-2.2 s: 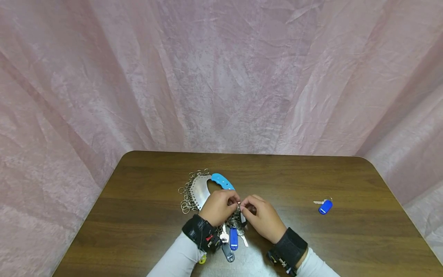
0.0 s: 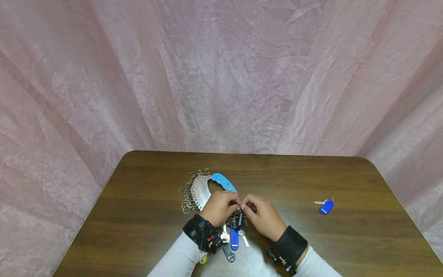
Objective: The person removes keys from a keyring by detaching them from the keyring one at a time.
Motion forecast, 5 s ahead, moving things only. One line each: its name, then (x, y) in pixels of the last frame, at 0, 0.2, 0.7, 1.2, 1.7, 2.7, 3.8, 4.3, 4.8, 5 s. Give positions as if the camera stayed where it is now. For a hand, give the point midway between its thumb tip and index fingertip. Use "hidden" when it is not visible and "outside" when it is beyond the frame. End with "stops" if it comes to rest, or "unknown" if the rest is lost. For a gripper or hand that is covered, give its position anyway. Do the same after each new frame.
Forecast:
key with black tag: (240, 219) (241, 218) (240, 218) (240, 218) (242, 214) (251, 214) (269, 211) (282, 210) (299, 214) (304, 216)
right hand: (240, 207) (240, 206) (240, 206) (241, 206) (243, 204) (249, 202) (269, 201) (283, 201) (301, 206) (307, 207)

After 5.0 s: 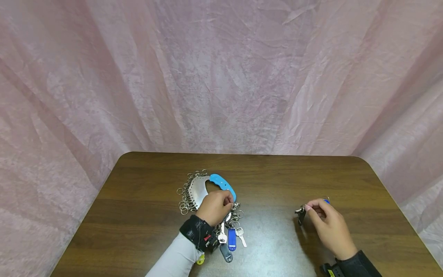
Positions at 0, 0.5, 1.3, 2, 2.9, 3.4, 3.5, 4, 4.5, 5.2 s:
key with black tag: (301, 215) (317, 217) (328, 217) (330, 215) stops
left hand: (230, 203) (230, 203) (230, 203) (230, 203) (229, 203) (230, 204) (229, 204) (229, 205) (229, 212) (227, 218)
right hand: (303, 206) (320, 208) (331, 208) (335, 206) (331, 205) (330, 206) (330, 206) (330, 205) (332, 202) (314, 201)

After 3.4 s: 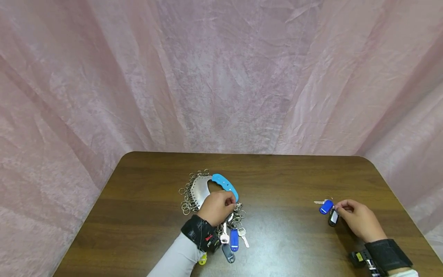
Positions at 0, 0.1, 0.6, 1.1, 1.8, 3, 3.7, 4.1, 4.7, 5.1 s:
left hand: (232, 204) (232, 204) (232, 205) (231, 212) (229, 218) (229, 222) (227, 220) stops
right hand: (333, 207) (334, 207) (334, 206) (336, 202) (317, 202) (283, 210) (259, 220) (247, 222) (236, 221) (234, 222)

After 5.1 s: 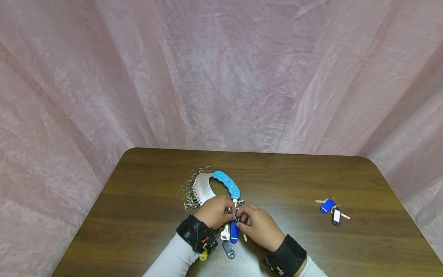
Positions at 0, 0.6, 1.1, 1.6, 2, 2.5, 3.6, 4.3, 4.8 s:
key with blue tag: (235, 231) (237, 226) (235, 226) (238, 228) (244, 224) (246, 222) (247, 221) (247, 220) (246, 211)
left hand: (231, 215) (231, 211) (232, 209) (234, 209) (233, 208) (234, 206) (236, 202) stops
right hand: (235, 220) (237, 215) (236, 214) (237, 214) (237, 212) (236, 208) (239, 206) (239, 211) (238, 210)

